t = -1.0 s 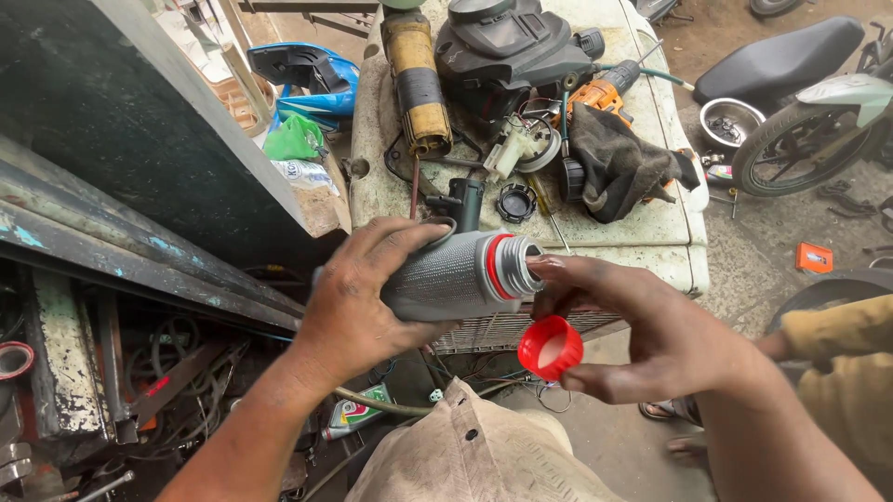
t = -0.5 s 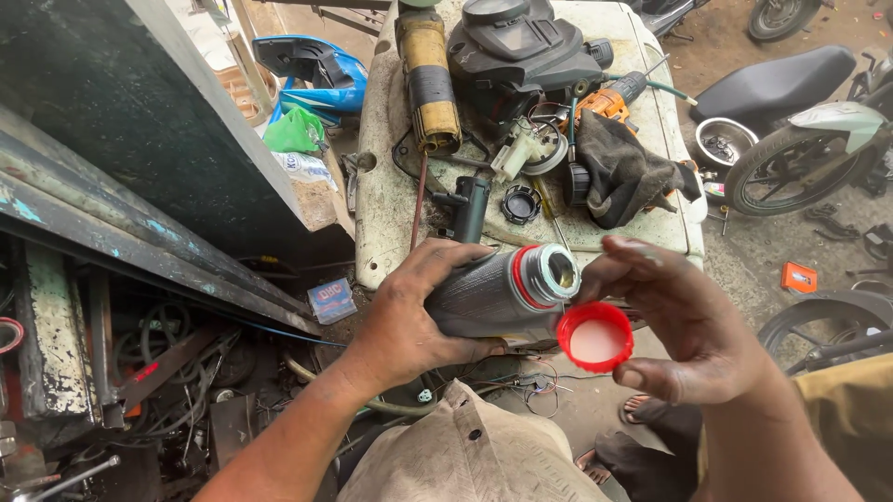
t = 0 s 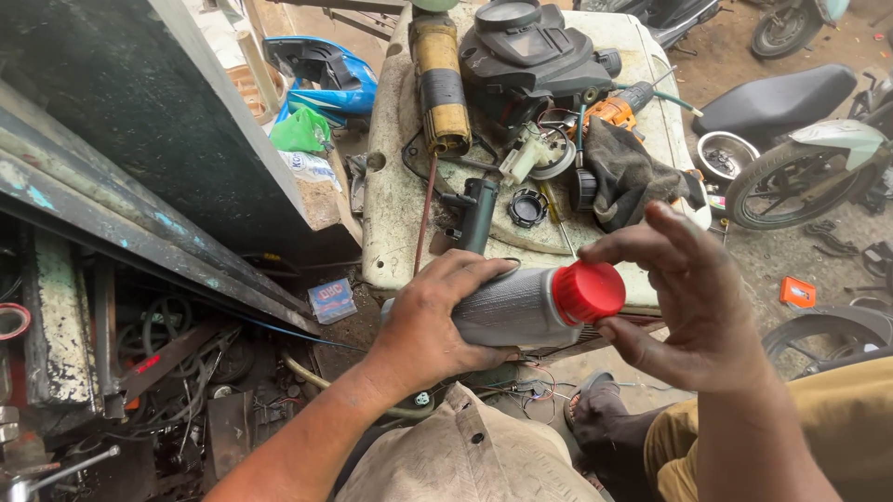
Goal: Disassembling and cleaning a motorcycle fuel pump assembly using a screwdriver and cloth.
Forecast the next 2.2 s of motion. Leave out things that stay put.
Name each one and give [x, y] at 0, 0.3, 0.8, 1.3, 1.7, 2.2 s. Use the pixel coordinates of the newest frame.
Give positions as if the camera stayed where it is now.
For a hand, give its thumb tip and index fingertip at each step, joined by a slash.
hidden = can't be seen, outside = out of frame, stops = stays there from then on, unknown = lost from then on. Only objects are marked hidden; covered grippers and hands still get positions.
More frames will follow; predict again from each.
grey plastic oil bottle: [502, 308] [513, 308] [555, 305] [769, 79] [707, 85] [756, 38]
red bottle cap: [589, 290] [586, 285] [587, 249] outside outside outside
thin metal pin: hidden hidden hidden [432, 298] [416, 281] [525, 247]
left hand: [509, 360]/[509, 264] [516, 359]/[510, 262] [506, 301]/[508, 246] [416, 275]/[442, 278] [400, 288]/[428, 290] [513, 258]/[528, 261]
right hand: [608, 331]/[656, 207] [600, 332]/[665, 210] [588, 340]/[680, 208] [771, 88]/outside [712, 81]/[831, 28] [666, 223]/[668, 176]

